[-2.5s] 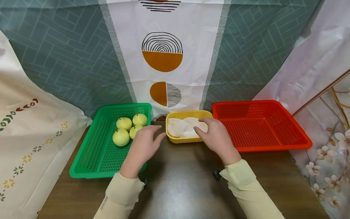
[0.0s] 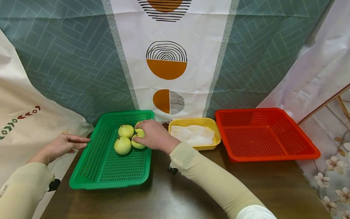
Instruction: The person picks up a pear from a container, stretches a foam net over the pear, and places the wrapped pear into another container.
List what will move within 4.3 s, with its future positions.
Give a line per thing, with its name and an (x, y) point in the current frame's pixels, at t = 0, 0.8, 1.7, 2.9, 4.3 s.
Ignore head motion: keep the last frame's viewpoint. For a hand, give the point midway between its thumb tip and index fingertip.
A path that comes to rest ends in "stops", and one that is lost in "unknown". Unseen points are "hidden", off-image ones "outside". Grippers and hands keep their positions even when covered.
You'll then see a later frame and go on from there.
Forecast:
yellow-green pear: (138, 142) (138, 142) hidden (136, 143) (131, 140)
right hand: (132, 134) (124, 148) (126, 154) (135, 146) (126, 141)

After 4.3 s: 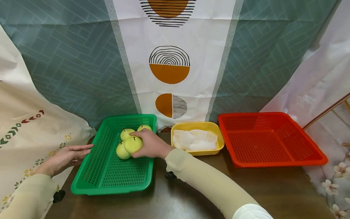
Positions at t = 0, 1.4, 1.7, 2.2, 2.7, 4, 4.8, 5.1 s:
yellow-green pear: (133, 144) (180, 149) (186, 151) (191, 152) (193, 156) (197, 167) (199, 169) (199, 170)
left hand: (88, 149) (89, 147) (98, 134) (140, 132) (173, 147) (195, 172) stops
right hand: (128, 145) (177, 150) (183, 152) (188, 153) (190, 156) (195, 169) (197, 171) (197, 171)

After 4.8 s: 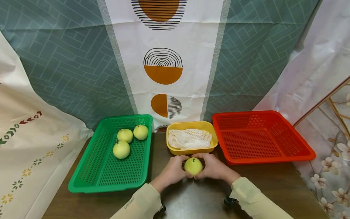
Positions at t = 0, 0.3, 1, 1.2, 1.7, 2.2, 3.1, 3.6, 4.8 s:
white foam net sleeve: (196, 144) (196, 144) (196, 144) (196, 144) (196, 144) (196, 144) (188, 147) (187, 147) (189, 140)
left hand: (191, 170) (191, 169) (189, 166) (186, 154) (171, 137) (169, 139) stops
right hand: (191, 168) (191, 168) (190, 166) (190, 161) (191, 143) (195, 139) (194, 143) (196, 142) (195, 131)

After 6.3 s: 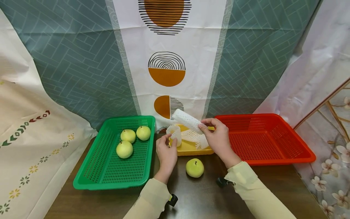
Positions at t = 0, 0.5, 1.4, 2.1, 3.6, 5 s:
white foam net sleeve: (189, 121) (188, 124) (180, 130) (194, 138) (191, 154) (193, 151)
left hand: (172, 137) (187, 136) (180, 136) (185, 139) (188, 142) (187, 144)
right hand: (198, 124) (194, 133) (193, 143) (193, 140) (189, 141) (199, 143)

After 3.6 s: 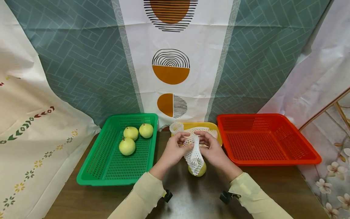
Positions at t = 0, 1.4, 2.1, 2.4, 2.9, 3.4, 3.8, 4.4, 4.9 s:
white foam net sleeve: (194, 153) (196, 150) (198, 162) (196, 163) stops
left hand: (191, 140) (190, 142) (190, 155) (187, 158) (184, 158) (184, 160) (191, 168) stops
right hand: (193, 140) (202, 142) (202, 159) (199, 158) (199, 160) (199, 160) (192, 162) (192, 167) (193, 171)

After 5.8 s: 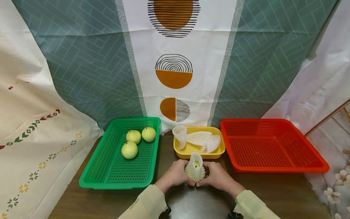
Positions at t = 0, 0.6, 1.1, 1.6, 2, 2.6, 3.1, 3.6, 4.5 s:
yellow-green pear: (195, 172) (194, 172) (194, 171) (195, 171) (195, 171) (195, 170) (196, 170) (195, 163) (194, 144)
white foam net sleeve: (195, 168) (194, 168) (194, 168) (195, 169) (195, 170) (195, 169) (196, 170) (194, 162) (194, 142)
left hand: (193, 178) (193, 171) (194, 174) (193, 176) (193, 176) (195, 175) (193, 175) (194, 165) (188, 142)
right hand: (196, 177) (194, 169) (192, 171) (195, 174) (195, 174) (194, 173) (194, 175) (194, 165) (195, 144)

